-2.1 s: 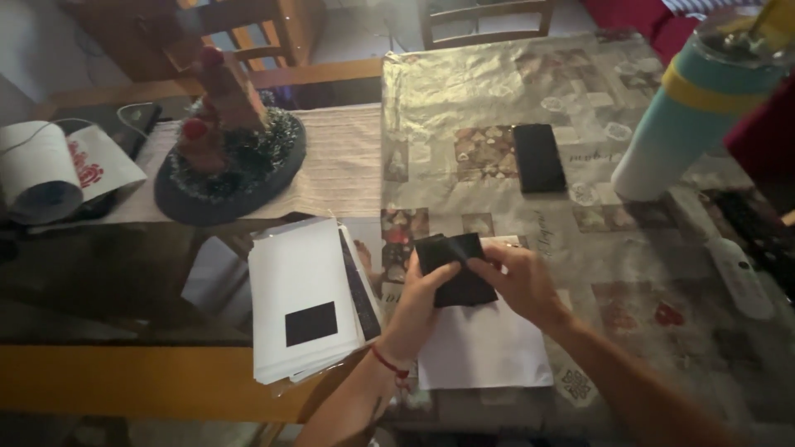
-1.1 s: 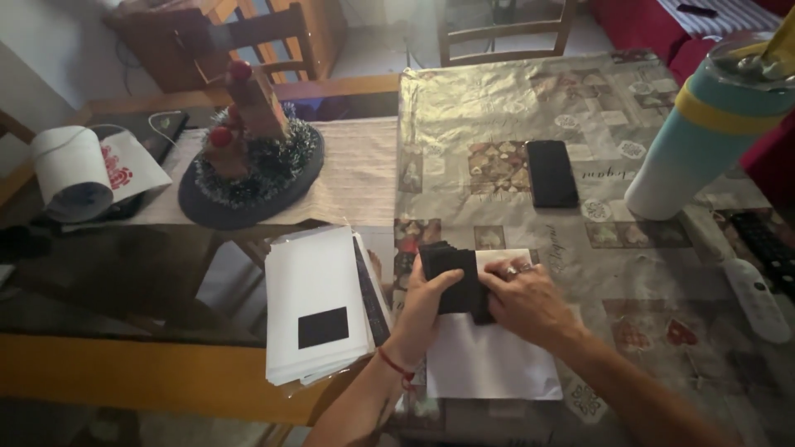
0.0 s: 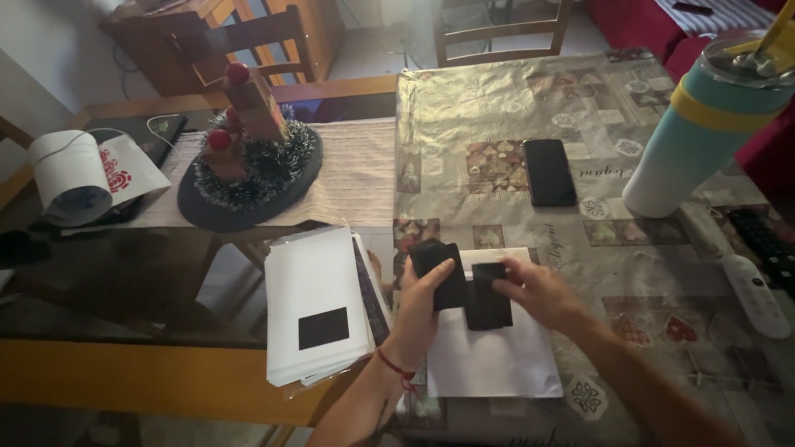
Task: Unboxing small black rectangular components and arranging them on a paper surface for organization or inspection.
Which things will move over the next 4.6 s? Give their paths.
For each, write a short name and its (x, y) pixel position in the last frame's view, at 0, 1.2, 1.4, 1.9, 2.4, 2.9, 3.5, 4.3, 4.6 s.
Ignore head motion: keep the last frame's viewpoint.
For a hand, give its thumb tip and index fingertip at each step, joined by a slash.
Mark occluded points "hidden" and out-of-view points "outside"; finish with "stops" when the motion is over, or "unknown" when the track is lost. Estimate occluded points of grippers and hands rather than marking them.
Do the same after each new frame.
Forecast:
stack of black rectangular pieces: (439, 273) (458, 279) (456, 279) (441, 274) (448, 279) (460, 282) (438, 269) (426, 261) (429, 262)
black rectangular piece: (489, 288) (494, 316) (494, 316) hidden hidden hidden hidden hidden hidden
black rectangular piece: hidden (475, 281) (480, 286) (489, 298) (494, 301) (497, 313) (497, 313) hidden hidden
black rectangular piece: hidden hidden hidden hidden hidden (480, 284) (501, 269) (493, 298) (494, 299)
left hand: (464, 257)/(443, 251) (487, 278)/(460, 260) (485, 275)/(459, 260) (468, 262)/(446, 249) (477, 271)/(456, 254) (489, 275)/(467, 266) (462, 255)/(441, 246) (448, 245)/(427, 241) (448, 244)/(427, 238)
right hand: (492, 289)/(492, 277) (483, 289)/(495, 285) (489, 281)/(495, 283) (492, 285)/(499, 285) (495, 278)/(494, 260) (487, 286)/(495, 285) (511, 266)/(506, 248) (490, 282)/(496, 253) (481, 283)/(490, 250)

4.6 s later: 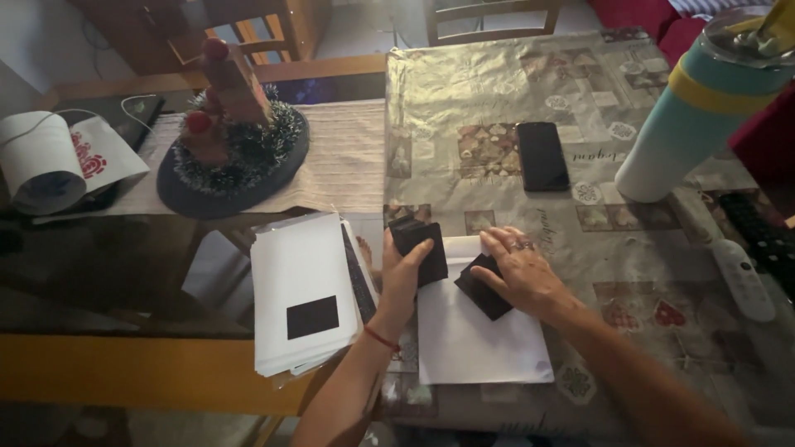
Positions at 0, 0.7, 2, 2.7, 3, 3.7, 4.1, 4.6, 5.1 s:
stack of black rectangular pieces: (420, 250) (422, 256) (440, 265) (443, 267) (431, 262) (443, 269) (447, 268) (442, 267) (434, 267)
black rectangular piece: hidden hidden hidden (496, 255) (489, 286) (492, 302) (492, 302) (492, 302) hidden
black rectangular piece: hidden hidden hidden hidden hidden hidden (466, 265) (490, 255) (481, 279)
left hand: (440, 231)/(418, 225) (445, 233)/(423, 229) (460, 253)/(442, 239) (462, 251)/(443, 244) (439, 243)/(426, 243) (468, 257)/(451, 242) (477, 265)/(449, 245) (471, 253)/(449, 244) (459, 250)/(442, 242)
right hand: (473, 270)/(482, 236) (470, 279)/(483, 237) (491, 272)/(495, 240) (502, 251)/(495, 244) (496, 280)/(488, 254) (488, 285)/(491, 254) (479, 275)/(491, 263) (499, 253)/(495, 257) (494, 276)/(505, 264)

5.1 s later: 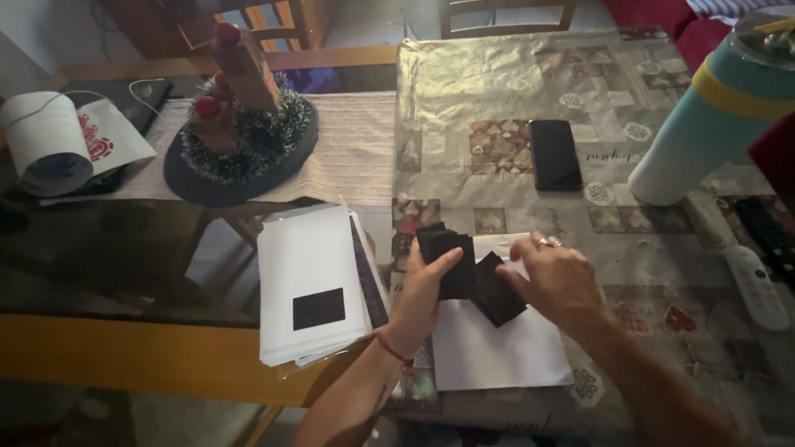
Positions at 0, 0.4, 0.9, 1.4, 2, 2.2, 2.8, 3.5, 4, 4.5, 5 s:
stack of black rectangular pieces: (446, 261) (453, 249) (461, 236) (455, 227) (458, 254) (462, 255) (447, 245) (450, 252) (461, 254) (447, 250) (452, 253)
stack of white cards with black magnet: (311, 284) (311, 284) (317, 288) (321, 291) (375, 153) (457, 154) (470, 186) stops
black rectangular piece: hidden hidden hidden hidden hidden hidden hidden hidden (489, 252) (499, 264) (503, 285)
left hand: (473, 245)/(455, 236) (459, 250)/(443, 241) (435, 253)/(424, 235) (454, 244)/(446, 217) (475, 254)/(461, 236) (478, 252)/(460, 237) (468, 224)/(447, 216) (474, 231)/(456, 227) (494, 256)/(468, 236) (481, 232)/(457, 226) (477, 246)/(458, 229)
right hand: (504, 273)/(516, 261) (351, 248)/(358, 226) (278, 250)/(298, 228) (289, 242)/(308, 227) (404, 129)/(406, 118) (477, 138)/(481, 131) (501, 206)/(515, 179) (477, 287)/(491, 224) (476, 263)/(489, 258) (502, 258)/(505, 262) (497, 267)/(507, 247)

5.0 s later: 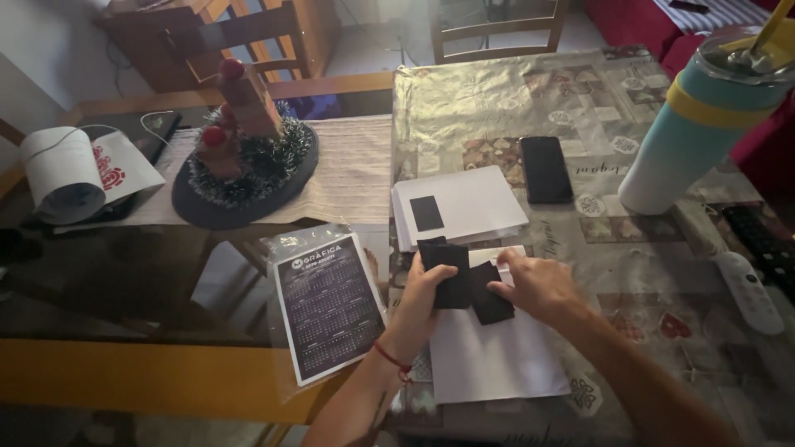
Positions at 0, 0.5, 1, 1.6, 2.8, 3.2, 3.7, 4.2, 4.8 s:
black rectangular piece: hidden (471, 269) (492, 260) (492, 296) (492, 296) hidden hidden hidden hidden
black rectangular piece: hidden hidden hidden hidden (467, 269) (483, 267) (487, 286) (492, 300) hidden
black rectangular piece: hidden hidden hidden hidden hidden hidden hidden (469, 268) (488, 285)
left hand: (468, 264)/(450, 248) (483, 273)/(459, 256) (468, 262)/(450, 250) (470, 261)/(450, 248) (483, 263)/(456, 249) (470, 265)/(452, 252) (469, 258)/(448, 241) (482, 266)/(456, 251) (461, 250)/(442, 245)
right hand: (492, 284)/(501, 264) (476, 277)/(489, 276) (498, 266)/(492, 260) (486, 283)/(495, 246) (484, 265)/(491, 252) (486, 267)/(497, 275) (488, 284)/(508, 288) (479, 272)/(488, 271) (526, 218)/(538, 211)

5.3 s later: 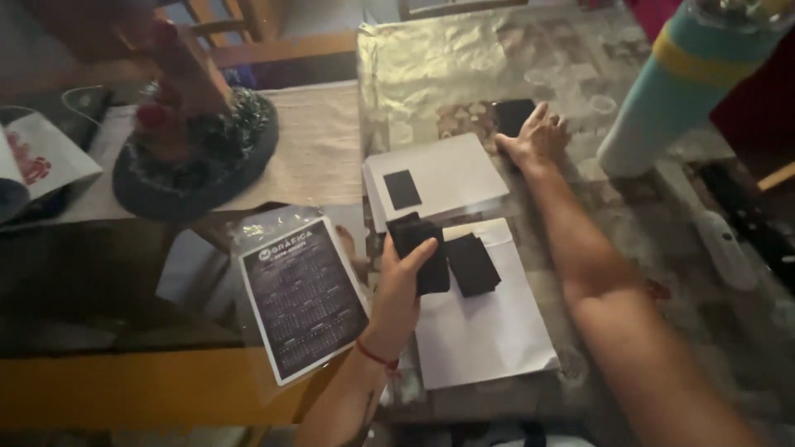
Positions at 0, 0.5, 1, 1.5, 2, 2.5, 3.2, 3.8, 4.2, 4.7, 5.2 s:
stack of black rectangular pieces: (421, 253) (421, 259) (423, 260) (432, 262) (420, 262) (424, 262) (428, 261) (425, 262) (436, 265) (439, 267) (421, 261)
black smartphone: (519, 130) (539, 155) stops
black rectangular piece: hidden hidden hidden (453, 261) (474, 274) (477, 286) (477, 286) hidden hidden hidden hidden
black rectangular piece: hidden hidden hidden hidden hidden hidden (466, 252) (474, 270) (482, 289) hidden hidden
black rectangular piece: hidden hidden hidden hidden hidden hidden hidden hidden (454, 267) (467, 258) (473, 270)
left hand: (441, 240)/(424, 234) (434, 243)/(421, 228) (441, 252)/(423, 240) (464, 256)/(436, 242) (444, 244)/(425, 236) (445, 252)/(427, 239) (446, 248)/(428, 237) (457, 248)/(433, 234) (465, 254)/(439, 241) (458, 264)/(440, 246) (444, 251)/(428, 237)
right hand: (494, 140)/(547, 108) (530, 119)/(563, 76) (480, 218)/(487, 188) (453, 259)/(464, 259) (479, 257)/(485, 259) (478, 261)/(497, 263) (470, 249)/(475, 260) (479, 268)/(499, 269) (455, 269)/(469, 257) (470, 256)/(474, 233) (483, 264)/(469, 233)

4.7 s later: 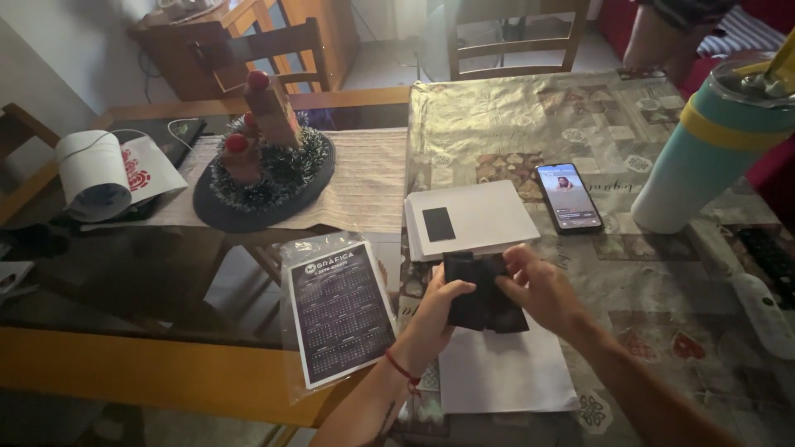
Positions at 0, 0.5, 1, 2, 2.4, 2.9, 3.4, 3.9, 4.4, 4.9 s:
stack of black rectangular pieces: (466, 288) (450, 281) (459, 285) (455, 284) (460, 286) (466, 290) (452, 285) (455, 286) (466, 290) (452, 284)
black rectangular piece: (492, 281) (498, 296) (503, 308) hidden hidden hidden hidden hidden hidden hidden
black rectangular piece: hidden hidden (472, 281) (501, 304) (508, 317) (508, 317) hidden hidden hidden hidden
black rectangular piece: hidden hidden hidden hidden (473, 282) (489, 291) (500, 302) (507, 315) (507, 315) hidden
black rectangular piece: hidden hidden hidden hidden hidden hidden hidden hidden (480, 286) (501, 299)
left hand: (483, 287)/(468, 270) (472, 273)/(458, 260) (488, 279)/(467, 263) (469, 277)/(460, 266) (485, 284)/(466, 265) (498, 289)/(476, 270) (473, 274)/(459, 265) (473, 277)/(460, 265) (498, 288)/(477, 270) (471, 274)/(458, 266)
right hand: (497, 287)/(503, 266) (510, 296)/(497, 265) (496, 273)/(496, 268) (501, 293)/(520, 298) (504, 273)/(514, 271) (497, 278)/(501, 278) (503, 288)/(510, 289) (504, 287)/(513, 275) (489, 284)/(497, 284) (511, 282)/(501, 266)

